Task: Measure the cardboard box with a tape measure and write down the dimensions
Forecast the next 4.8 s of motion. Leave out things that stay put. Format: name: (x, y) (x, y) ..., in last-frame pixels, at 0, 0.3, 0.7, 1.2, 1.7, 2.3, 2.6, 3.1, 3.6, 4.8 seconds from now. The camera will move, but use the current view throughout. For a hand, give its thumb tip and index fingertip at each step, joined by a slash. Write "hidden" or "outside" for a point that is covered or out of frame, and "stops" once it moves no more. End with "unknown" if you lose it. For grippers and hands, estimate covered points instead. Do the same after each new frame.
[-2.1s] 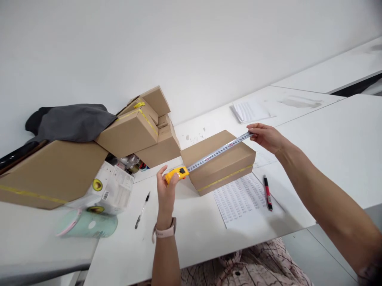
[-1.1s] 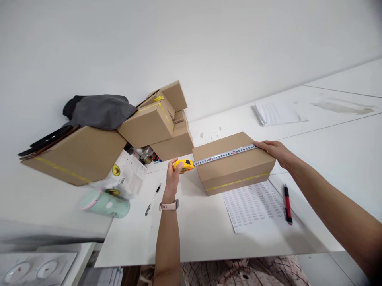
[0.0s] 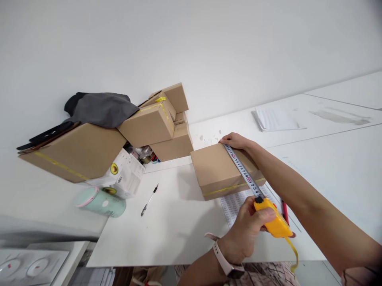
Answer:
small cardboard box with yellow tape: (226, 170) (226, 170) (232, 166) (233, 165) (230, 161) (229, 163) (229, 164) (228, 165) (231, 166) (228, 163)
yellow tape measure: (273, 218) (275, 218) (212, 219) (193, 181) (249, 232) (262, 240) (254, 204) (256, 203) (192, 199) (241, 264)
left hand: (277, 214)/(268, 206) (279, 212)/(270, 205) (225, 228)/(211, 201) (199, 185)/(192, 170) (266, 250)/(248, 222) (279, 257)/(258, 225) (268, 212)/(253, 192) (270, 210)/(254, 189) (200, 205)/(184, 184) outside/(248, 241)
right hand: (218, 143)/(223, 146) (217, 143)/(221, 146) (273, 132)/(260, 139) (250, 137)/(249, 140) (246, 136)/(234, 133) (244, 139)/(229, 138) (244, 139)/(229, 139) (244, 140)/(230, 139) (254, 141)/(245, 130) (311, 208)/(295, 198)

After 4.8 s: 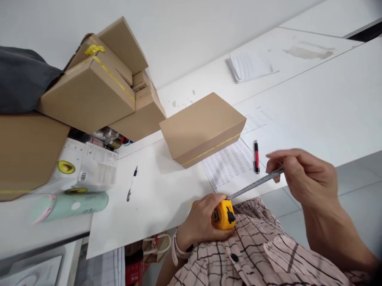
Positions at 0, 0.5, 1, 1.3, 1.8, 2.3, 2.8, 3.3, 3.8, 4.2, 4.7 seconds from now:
yellow tape measure: (224, 214) (224, 205) (190, 129) stops
red and black pen: (256, 156) (256, 156) (260, 157) (281, 173) (264, 180) stops
left hand: (234, 232)/(229, 196) (233, 220)/(219, 179) (196, 134)/(190, 114) (220, 170)/(221, 162) (238, 201)/(240, 189) stops
right hand: (286, 156)/(271, 151) (249, 171)/(245, 167) (257, 154)/(253, 152) (266, 168)/(269, 166) (235, 175)/(238, 178) (235, 175)/(245, 183) (234, 176)/(244, 184) (235, 176)/(244, 184) stops

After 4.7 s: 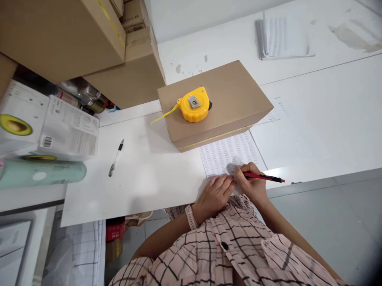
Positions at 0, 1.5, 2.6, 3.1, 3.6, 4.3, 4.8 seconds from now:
small cardboard box with yellow tape: (214, 105) (214, 105) (214, 105) (214, 105) (207, 113) (208, 115) (203, 117)
yellow tape measure: (195, 105) (195, 105) (210, 126) (161, 127) (141, 118) (150, 135) (235, 161)
red and black pen: (261, 177) (269, 177) (259, 156) stops
left hand: (230, 193)/(235, 181) (230, 193)/(234, 182) (221, 130)/(200, 97) (161, 129)/(146, 106) (132, 110)/(131, 106) (152, 135)/(144, 118) (255, 168)/(243, 150)
right hand: (235, 167)/(242, 177) (242, 164)/(247, 171) (283, 143)/(269, 137) (286, 82)/(278, 82) (244, 77)/(246, 81) (254, 64)/(255, 78) (200, 64)/(201, 73)

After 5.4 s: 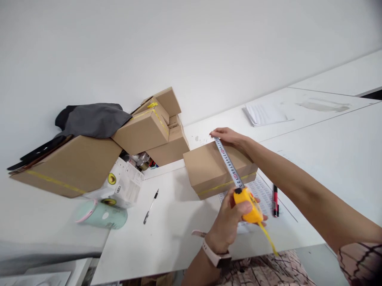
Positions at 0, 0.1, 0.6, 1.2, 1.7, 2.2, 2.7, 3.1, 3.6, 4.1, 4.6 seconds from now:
small cardboard box with yellow tape: (220, 168) (220, 168) (221, 166) (219, 159) (221, 159) (219, 161) (219, 163) (222, 170) (225, 171) (228, 169) (228, 169)
yellow tape measure: (248, 205) (232, 215) (190, 194) (240, 215) (255, 225) (241, 194) (244, 195) (190, 215) (186, 215) (238, 262) (242, 245)
left hand: (252, 207)/(245, 194) (240, 222)/(228, 198) (194, 194)/(187, 184) (255, 228)/(240, 203) (272, 239)/(254, 215) (256, 198)/(240, 182) (258, 202)/(240, 184) (201, 220)/(182, 199) (196, 218)/(178, 204) (246, 277)/(241, 237) (252, 261)/(237, 218)
right hand: (213, 134)/(214, 138) (226, 124)/(223, 130) (245, 143)/(238, 143) (229, 133)/(220, 131) (231, 136)/(217, 137) (231, 136)/(218, 137) (231, 137)/(219, 136) (231, 147)/(230, 143) (252, 186)/(250, 176) (290, 210)/(277, 216) (276, 205)/(274, 203)

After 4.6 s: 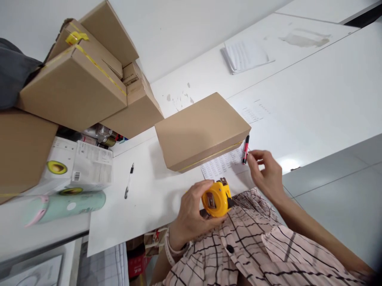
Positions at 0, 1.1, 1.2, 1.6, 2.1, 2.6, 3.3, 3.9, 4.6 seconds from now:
yellow tape measure: (217, 199) (183, 133) stops
red and black pen: (245, 149) (247, 176) (254, 173) (256, 172) (255, 172) (255, 172) (257, 171) stops
left hand: (225, 212)/(212, 181) (238, 195)/(238, 179) (235, 192)/(238, 179) stops
right hand: (248, 157)/(246, 155) (234, 169)/(232, 165) (232, 168)/(233, 168) (233, 166)/(239, 172) (232, 167)/(239, 173) (233, 167)/(240, 173) (234, 166)/(241, 173) stops

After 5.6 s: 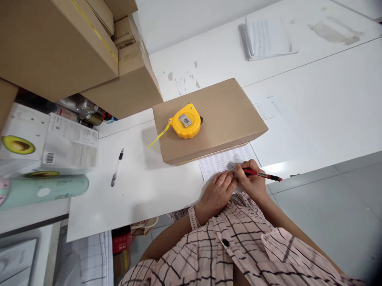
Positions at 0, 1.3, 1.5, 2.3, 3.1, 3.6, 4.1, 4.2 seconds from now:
yellow tape measure: (186, 122) (186, 122) (186, 122) (213, 175) (124, 143) (144, 136) (144, 132) (144, 130)
red and black pen: (260, 175) (281, 171) (267, 152) (262, 153) stops
left hand: (232, 190)/(235, 178) (231, 189)/(236, 179) (236, 192)/(237, 182) (228, 190)/(216, 157) (114, 147)/(112, 132) (134, 135)/(137, 126) (131, 127)/(135, 121) (131, 126)/(134, 119)
right hand: (236, 165)/(242, 172) (259, 156)/(261, 156) (265, 149)/(259, 140) (272, 156)/(262, 151) (262, 83)/(268, 78) (242, 89)/(236, 101) (239, 92)/(235, 104) (239, 92)/(235, 104)

